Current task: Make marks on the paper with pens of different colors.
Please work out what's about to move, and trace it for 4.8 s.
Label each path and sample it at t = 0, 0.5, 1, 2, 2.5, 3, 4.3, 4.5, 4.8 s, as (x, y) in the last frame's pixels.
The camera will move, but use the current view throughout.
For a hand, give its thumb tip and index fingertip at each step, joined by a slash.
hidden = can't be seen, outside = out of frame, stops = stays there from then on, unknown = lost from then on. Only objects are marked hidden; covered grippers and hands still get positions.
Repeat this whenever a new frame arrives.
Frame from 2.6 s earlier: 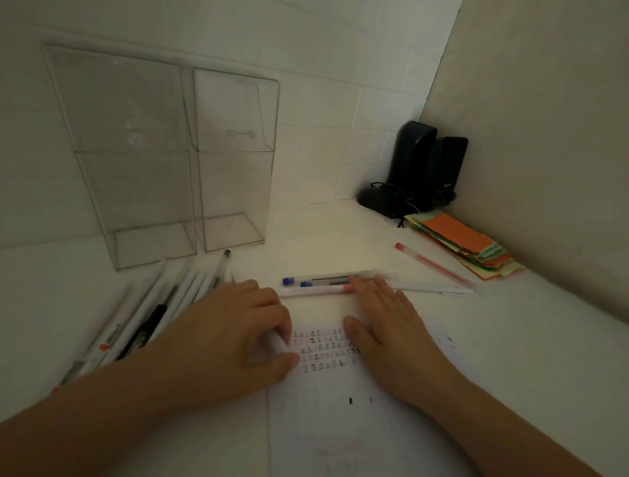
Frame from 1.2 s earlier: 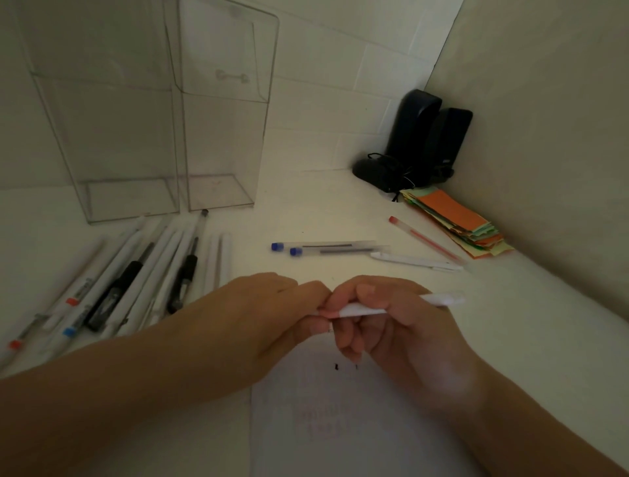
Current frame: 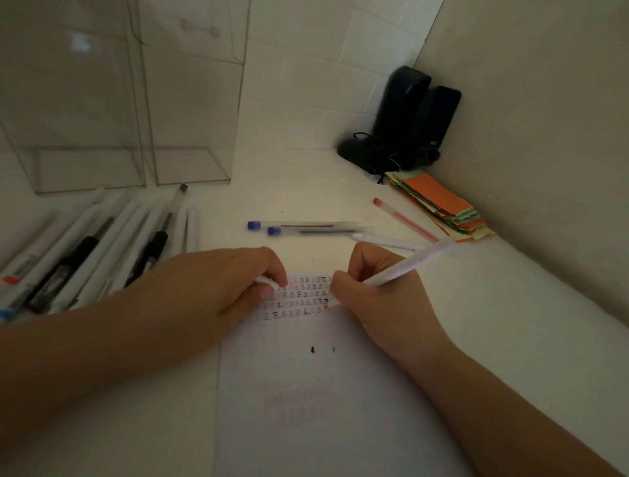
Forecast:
white pen with pink band: (393, 272) (394, 273) (396, 272) (361, 272) (352, 284) (388, 282) hidden hidden hidden
white pen cap: (266, 283) (267, 284) (266, 283) (271, 262) (272, 279) (313, 303) hidden hidden hidden
left hand: (277, 284)/(290, 288) (272, 292)/(285, 294) (281, 286)/(288, 298) (279, 268)/(285, 265) (290, 283)/(294, 289) (315, 299)/(296, 316) unknown
right hand: (334, 277)/(357, 292) (335, 278)/(359, 291) (338, 278)/(361, 290) (350, 268)/(345, 273) (334, 277)/(321, 283) (369, 293)/(389, 287) outside outside outside/(555, 458)

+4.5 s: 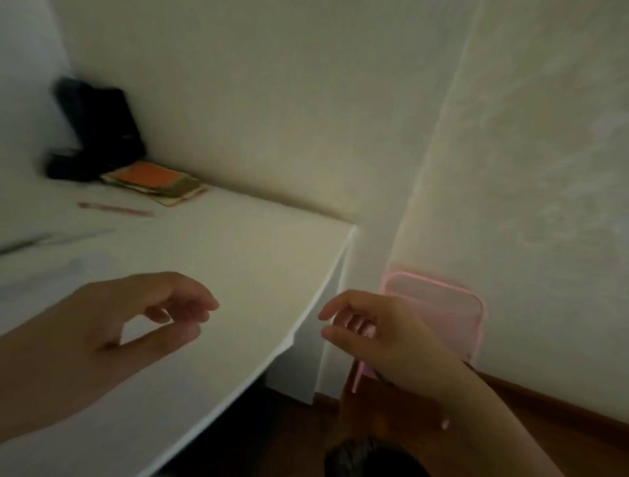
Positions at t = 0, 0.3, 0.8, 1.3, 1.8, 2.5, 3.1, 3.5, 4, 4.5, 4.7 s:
clear pen with blue end: (25, 245) (25, 245) (25, 245) outside outside (9, 256) (57, 243) (45, 248) (35, 248) stops
left hand: (216, 330)/(233, 317) outside outside outside outside outside outside outside outside outside outside
right hand: (330, 332)/(326, 325) (50, 307)/(43, 301) outside outside outside outside outside outside outside outside outside

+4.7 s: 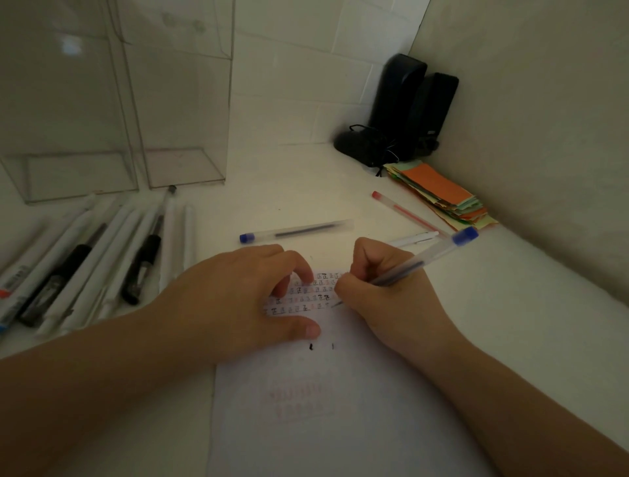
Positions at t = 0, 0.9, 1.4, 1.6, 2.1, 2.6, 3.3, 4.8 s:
clear pen with blue end: (406, 268) (407, 269) (393, 279) (392, 278) (307, 208) (190, 187) (203, 217) (203, 217)
clear pen with blue end: (296, 231) (296, 231) (296, 231) (296, 231) (296, 231) (296, 231) (419, 271) (414, 254)
left hand: (334, 338)/(325, 281) (312, 283)/(313, 287) (324, 295)/(316, 286) (324, 286)/(315, 278) (277, 263)/(290, 261) (257, 246)/(251, 239) (355, 317)/(378, 245) (300, 278)/(299, 281)
right hand: (336, 275)/(360, 288) (381, 242)/(352, 270) (352, 254)/(340, 262) (352, 252)/(327, 255) (361, 230)/(370, 214) (345, 254)/(342, 252) (357, 235)/(347, 256) (338, 251)/(348, 277)

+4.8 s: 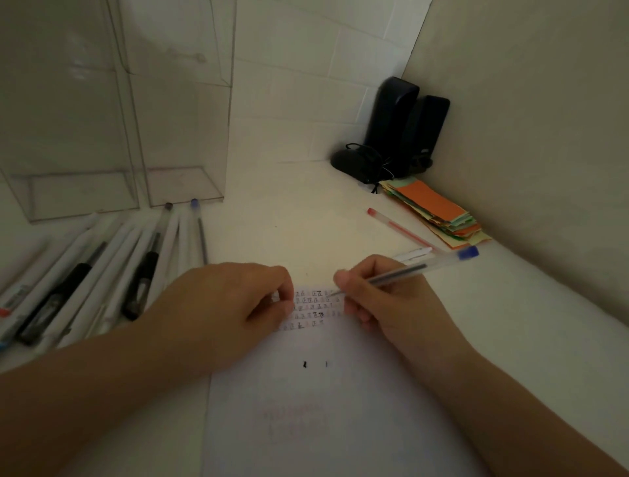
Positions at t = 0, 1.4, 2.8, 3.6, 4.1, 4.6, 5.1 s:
clear pen with blue end: (405, 272) (402, 288) (386, 302) (301, 220) (206, 228) (205, 258) (205, 258)
plain white pen: (405, 257) (405, 257) (405, 257) (405, 257) (360, 284) (372, 266) (336, 308)
left hand: (295, 296)/(294, 298) (297, 303)/(290, 303) (322, 301)/(294, 312) (264, 271)/(291, 270) (235, 266)/(202, 295) (347, 368)/(365, 328) (343, 401)/(335, 362)
right hand: (331, 270)/(341, 295) (332, 291)/(362, 307) (348, 269)/(342, 309) (377, 249)/(383, 232) (360, 288)/(347, 287) (381, 249)/(358, 248) (344, 266)/(315, 254)

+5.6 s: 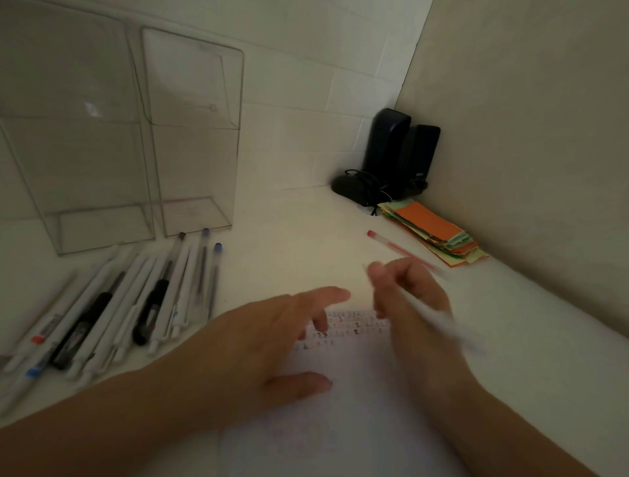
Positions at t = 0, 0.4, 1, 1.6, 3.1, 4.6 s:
plain white pen: (428, 313) (420, 309) (402, 303) (404, 302) hidden (231, 291)
clear pen with red end: (408, 254) (408, 254) (408, 254) (408, 254) (408, 254) (390, 326)
left hand: (336, 390)/(355, 299) (321, 367)/(322, 333) (320, 364)/(322, 340) (321, 366)/(321, 341) (286, 306)/(254, 324) (326, 328)/(321, 329)
right hand: (371, 275)/(373, 296) (342, 310)/(360, 317) (337, 312)/(363, 328) (337, 314)/(362, 330) (357, 301)/(345, 299) (322, 314)/(348, 324)

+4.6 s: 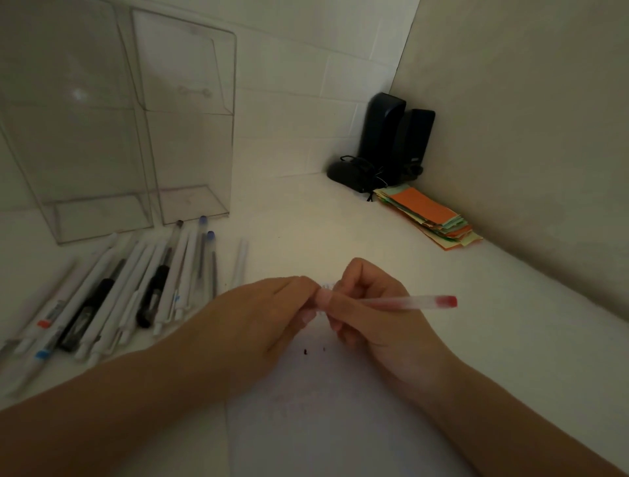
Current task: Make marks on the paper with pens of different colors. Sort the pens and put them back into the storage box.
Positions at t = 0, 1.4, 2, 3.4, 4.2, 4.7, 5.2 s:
clear pen with red end: (385, 303) (399, 276) (395, 278) (386, 289) (381, 293) (251, 266) (235, 282)
left hand: (324, 307)/(319, 309) (306, 311)/(308, 306) (298, 313)/(315, 303) (311, 295)/(305, 300) (322, 332)/(334, 310) (291, 303)/(259, 313) (192, 263)/(196, 260)
right hand: (320, 293)/(345, 302) (337, 284)/(357, 296) (335, 289)/(356, 299) (357, 257)/(346, 292) (345, 271)/(342, 292) (304, 309)/(297, 305) (284, 335)/(276, 319)

